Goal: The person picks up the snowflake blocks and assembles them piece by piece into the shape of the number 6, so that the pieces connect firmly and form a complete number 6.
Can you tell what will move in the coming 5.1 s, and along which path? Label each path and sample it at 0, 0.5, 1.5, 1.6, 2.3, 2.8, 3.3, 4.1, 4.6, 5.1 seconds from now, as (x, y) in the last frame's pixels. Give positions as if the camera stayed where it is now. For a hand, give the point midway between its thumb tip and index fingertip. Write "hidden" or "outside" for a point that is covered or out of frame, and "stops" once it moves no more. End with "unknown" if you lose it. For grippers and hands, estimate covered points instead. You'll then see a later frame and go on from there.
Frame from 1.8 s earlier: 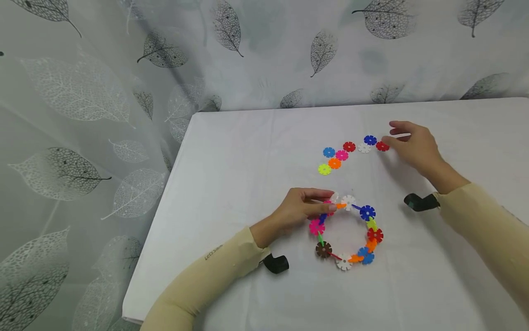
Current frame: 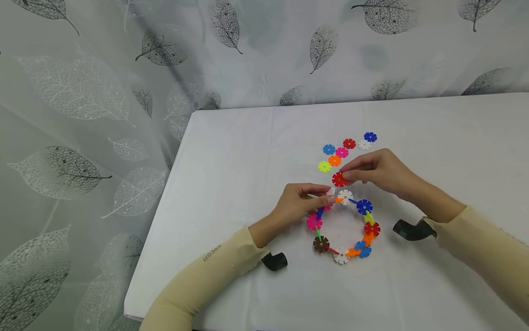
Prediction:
red snowflake block: (339, 179) (337, 180) (335, 183) (335, 183) (331, 186) stops
right hand: (345, 173) (342, 174) (342, 180) (341, 180) (338, 183) (351, 153) (386, 116) (383, 136) (371, 144) (370, 145)

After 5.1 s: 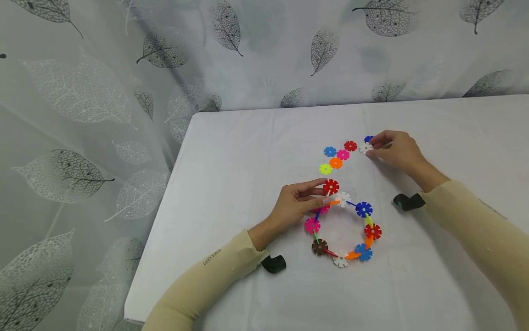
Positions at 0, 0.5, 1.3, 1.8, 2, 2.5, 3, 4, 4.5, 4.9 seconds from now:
white snowflake block: (366, 148) (352, 159) (339, 172) (338, 174) (337, 175) (335, 178) (335, 180) stops
right hand: (371, 147) (357, 156) (346, 170) (343, 172) (340, 170) (338, 173) (340, 177) (364, 143) (389, 122) (386, 128)

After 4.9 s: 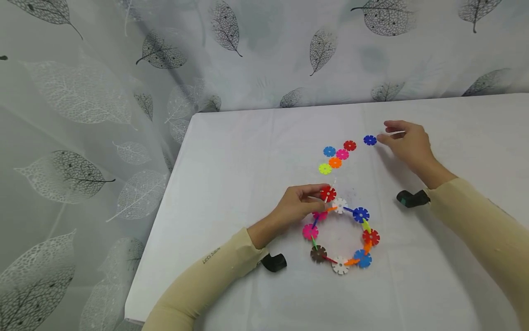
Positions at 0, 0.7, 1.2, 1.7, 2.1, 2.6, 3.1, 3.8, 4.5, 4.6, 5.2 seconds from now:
red snowflake block: (328, 194) (328, 194) (328, 193) (326, 193) (325, 195) (324, 196) (324, 197) (322, 199) (319, 199) stops
white snowflake block: (333, 183) (332, 183) (333, 183) (332, 184) (331, 184) (329, 185) (328, 187) (326, 188) (323, 189) stops
dark blue snowflake block: (370, 140) (369, 141) (366, 153) (345, 168) (334, 171) (333, 173) (329, 177) (328, 179) (324, 180) stops
left hand: (332, 197) (331, 198) (334, 194) (334, 190) (333, 191) (332, 191) (331, 191) (328, 183) (325, 183) stops
right hand: (385, 127) (373, 142) (371, 148) (348, 163) (341, 167) (340, 169) (337, 177) (336, 173) (377, 132) (376, 132) (361, 142)

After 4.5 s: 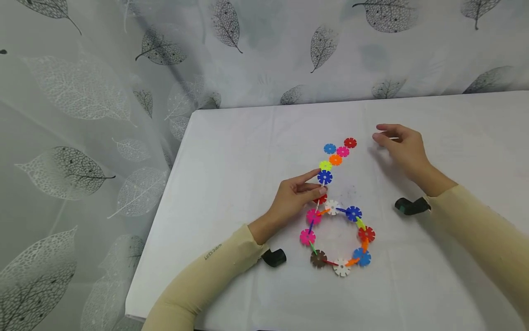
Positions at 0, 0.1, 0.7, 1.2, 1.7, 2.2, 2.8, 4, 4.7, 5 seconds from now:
red snowflake block: (350, 143) (350, 143) (350, 143) (350, 143) (353, 146) (348, 160) (338, 171) (334, 174) stops
right hand: (378, 129) (377, 130) (362, 140) (353, 142) (357, 146) (352, 158) (344, 171) (340, 173) (339, 174) (340, 167)

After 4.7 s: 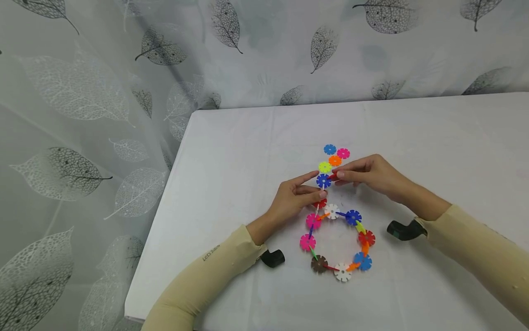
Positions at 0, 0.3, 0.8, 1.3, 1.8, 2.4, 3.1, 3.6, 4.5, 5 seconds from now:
red snowflake block: (319, 202) (318, 202) (316, 201) (311, 200) (308, 199) (310, 199) (310, 203) stops
white snowflake block: (322, 190) (321, 190) (318, 190) (312, 188) (311, 188) (311, 189) (312, 192) stops
dark blue snowflake block: (323, 181) (323, 180) (320, 180) (313, 180) (311, 179) (313, 180) (314, 183) stops
red snowflake block: (333, 177) (334, 176) (330, 174) (323, 173) (320, 172) (322, 174) (323, 176) stops
pink snowflake block: (343, 154) (343, 154) (343, 154) (343, 154) (343, 154) (343, 153) (343, 167) (338, 173) (333, 176) (332, 176)
right hand: (339, 174) (340, 168) (355, 140) (362, 132) (351, 146) (347, 154) (347, 162) (340, 170) (335, 172) (335, 174)

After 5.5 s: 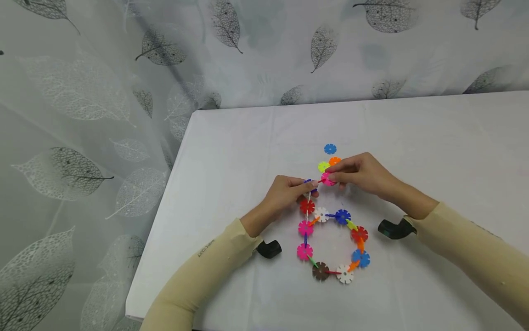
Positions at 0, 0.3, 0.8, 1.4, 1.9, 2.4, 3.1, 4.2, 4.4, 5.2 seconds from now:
red snowflake block: (307, 207) (307, 210) (307, 215) (307, 214) (306, 216) stops
dark blue snowflake block: (310, 187) (311, 190) (308, 194) stops
orange snowflake block: (335, 162) (335, 162) (335, 162) (335, 162) (335, 162) (335, 163) (337, 183) (333, 186) stops
right hand: (331, 176) (329, 174) (336, 166) (358, 134) (346, 154) (339, 164) (343, 181) (338, 190) stops

